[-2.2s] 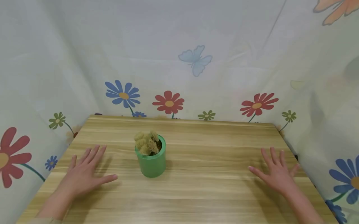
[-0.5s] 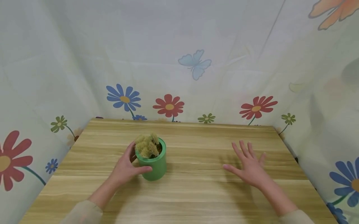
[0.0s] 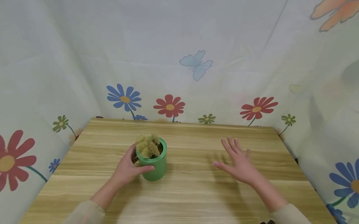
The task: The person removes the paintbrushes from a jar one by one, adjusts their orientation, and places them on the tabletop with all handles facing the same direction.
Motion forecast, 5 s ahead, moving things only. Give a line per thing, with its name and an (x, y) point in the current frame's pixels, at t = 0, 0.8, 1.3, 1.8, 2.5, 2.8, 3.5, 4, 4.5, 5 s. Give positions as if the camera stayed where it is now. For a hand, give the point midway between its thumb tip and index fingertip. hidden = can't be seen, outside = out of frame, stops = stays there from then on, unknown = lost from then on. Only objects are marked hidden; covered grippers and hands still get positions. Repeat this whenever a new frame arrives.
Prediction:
wide paintbrush with orange handle: hidden hidden hidden hidden hidden hidden (155, 151) (159, 143) (174, 123) (194, 128)
right hand: (214, 150) (186, 141) (171, 142) (159, 144) (150, 149) (151, 147) (153, 140) (162, 124) (183, 105) (199, 108)

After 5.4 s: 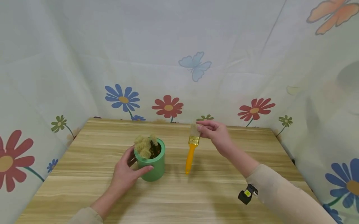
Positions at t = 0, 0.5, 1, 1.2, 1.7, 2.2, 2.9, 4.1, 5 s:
wide paintbrush with orange handle: (192, 148) (187, 161) (184, 165) (184, 166) (184, 168) (182, 171) stops
right hand: (193, 125) (187, 137) (184, 141) (182, 143) (182, 145) (183, 146) (187, 144) (159, 138) (150, 138)

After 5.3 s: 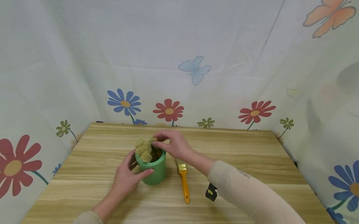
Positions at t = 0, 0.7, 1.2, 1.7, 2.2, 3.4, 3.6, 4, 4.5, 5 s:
narrow paintbrush with orange handle: (156, 154) (158, 148) (166, 128) (190, 132) (202, 154) (199, 174) (198, 174) (197, 174) (197, 174) (191, 175)
right hand: (151, 140) (153, 133) (166, 114) (191, 113) (199, 134) (193, 152) (193, 153) (192, 154) (193, 154) (199, 152)

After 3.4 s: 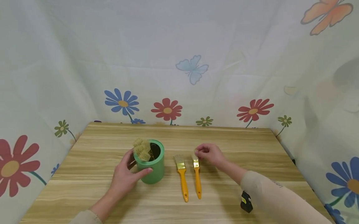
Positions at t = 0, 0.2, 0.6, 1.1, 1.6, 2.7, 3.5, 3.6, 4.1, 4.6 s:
narrow paintbrush with orange handle: (197, 173) (196, 173) (195, 174) (195, 173) (189, 175) stops
right hand: (192, 151) (191, 153) (191, 153) (192, 153) (197, 151) (178, 140) (154, 138) (152, 138) (146, 140) (142, 144)

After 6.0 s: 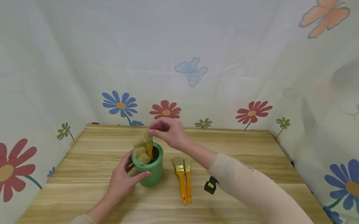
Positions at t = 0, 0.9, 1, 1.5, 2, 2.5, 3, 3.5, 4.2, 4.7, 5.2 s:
medium paintbrush with orange handle: (150, 149) (171, 130) (175, 131) (192, 140) (200, 154) (203, 167) (201, 174) (198, 178) stops
right hand: (148, 130) (176, 108) (180, 109) (195, 118) (200, 131) (201, 143) (199, 150) (195, 154) (196, 157) (197, 156) (200, 151)

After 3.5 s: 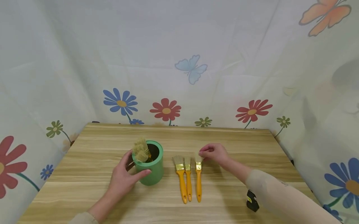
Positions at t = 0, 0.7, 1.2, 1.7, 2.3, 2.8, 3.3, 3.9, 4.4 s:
right hand: (196, 152) (196, 155) (198, 154) (200, 149) (189, 143) (174, 139) (160, 140) (147, 146) (143, 151)

